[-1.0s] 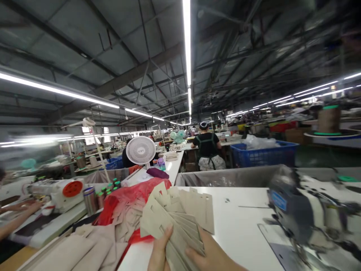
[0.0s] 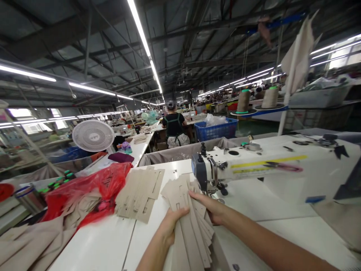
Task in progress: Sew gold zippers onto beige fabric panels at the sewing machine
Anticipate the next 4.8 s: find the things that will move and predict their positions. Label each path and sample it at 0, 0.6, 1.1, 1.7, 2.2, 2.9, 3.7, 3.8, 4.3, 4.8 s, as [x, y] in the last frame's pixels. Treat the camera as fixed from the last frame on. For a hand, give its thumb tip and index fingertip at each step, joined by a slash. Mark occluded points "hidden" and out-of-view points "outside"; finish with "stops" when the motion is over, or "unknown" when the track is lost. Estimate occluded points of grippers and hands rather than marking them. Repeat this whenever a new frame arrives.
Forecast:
stack of beige fabric strips: [187, 221] [193, 220] [190, 231] [186, 226] [180, 228] [190, 241] [187, 243] [188, 242] [182, 237] [180, 241]
left hand: [188, 206]/[185, 195] [175, 187]/[181, 187] [179, 198]/[184, 201] [180, 194]/[184, 203] [176, 198]/[178, 203] [182, 194]/[177, 189] [179, 197]/[175, 189] [179, 196]/[173, 189] [177, 203]/[171, 195] [176, 203]/[170, 195]
right hand: [188, 190]/[181, 199] [181, 210]/[180, 194] unknown

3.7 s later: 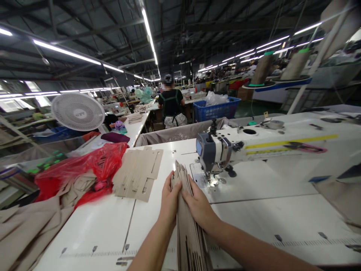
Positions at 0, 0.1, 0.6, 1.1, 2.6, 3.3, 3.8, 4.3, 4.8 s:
stack of beige fabric strips: [188, 220] [189, 219] [183, 214] [181, 217] [183, 216] [183, 214] [183, 214] [183, 212] [181, 209]
left hand: [179, 178]/[175, 170] [180, 177]/[172, 169] [177, 183]/[170, 175] [176, 183]/[169, 175] unknown
right hand: [181, 187]/[184, 171] [182, 185]/[183, 170] [183, 179]/[177, 175] [181, 192]/[178, 185] [190, 187]/[185, 172] [188, 197]/[185, 193] [200, 196]/[188, 194] [190, 192]/[181, 191] [187, 189]/[185, 198]

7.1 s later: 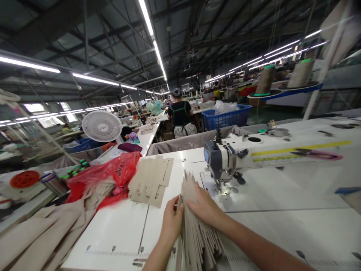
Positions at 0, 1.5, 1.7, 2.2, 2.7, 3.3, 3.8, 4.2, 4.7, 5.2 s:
stack of beige fabric strips: [196, 224] [196, 226] [196, 224] [197, 222] [196, 220] [196, 220] [195, 219] [193, 217] stops
left hand: [183, 202]/[179, 195] [188, 204]/[184, 199] [183, 204]/[183, 195] [189, 203]/[188, 199] [181, 203]/[184, 195] [190, 201]/[186, 196] [187, 202]/[185, 197] [180, 203]/[180, 189] [189, 196]/[186, 192] [180, 197]/[182, 192]

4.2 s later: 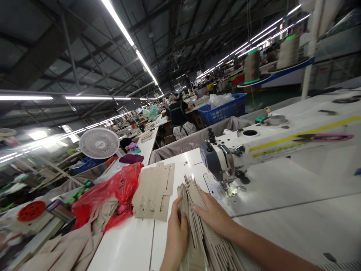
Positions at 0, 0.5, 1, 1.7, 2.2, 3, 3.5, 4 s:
left hand: [185, 215]/[184, 199] [193, 206]/[190, 201] [184, 209]/[186, 201] [198, 211]/[190, 203] [196, 215]/[190, 203] [193, 214]/[191, 203] [197, 215]/[191, 203] [194, 216]/[192, 203]

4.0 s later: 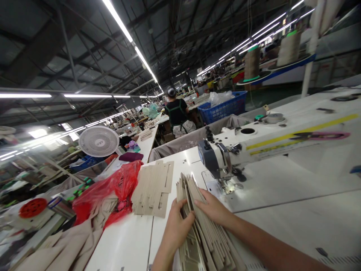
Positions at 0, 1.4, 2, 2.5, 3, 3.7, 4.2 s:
left hand: [191, 213]/[190, 200] [187, 213]/[187, 196] [195, 207]/[188, 198] [188, 210]/[186, 192] [196, 208]/[188, 197] [197, 209]/[188, 197] [193, 213]/[188, 196]

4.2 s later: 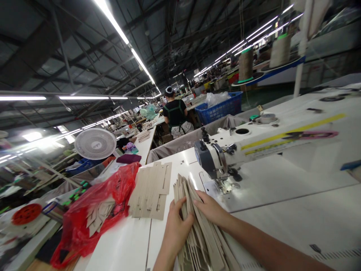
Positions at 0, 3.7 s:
stack of beige fabric strips: [199, 227] outside
left hand: [190, 214]/[185, 198] [100, 255]/[102, 240]

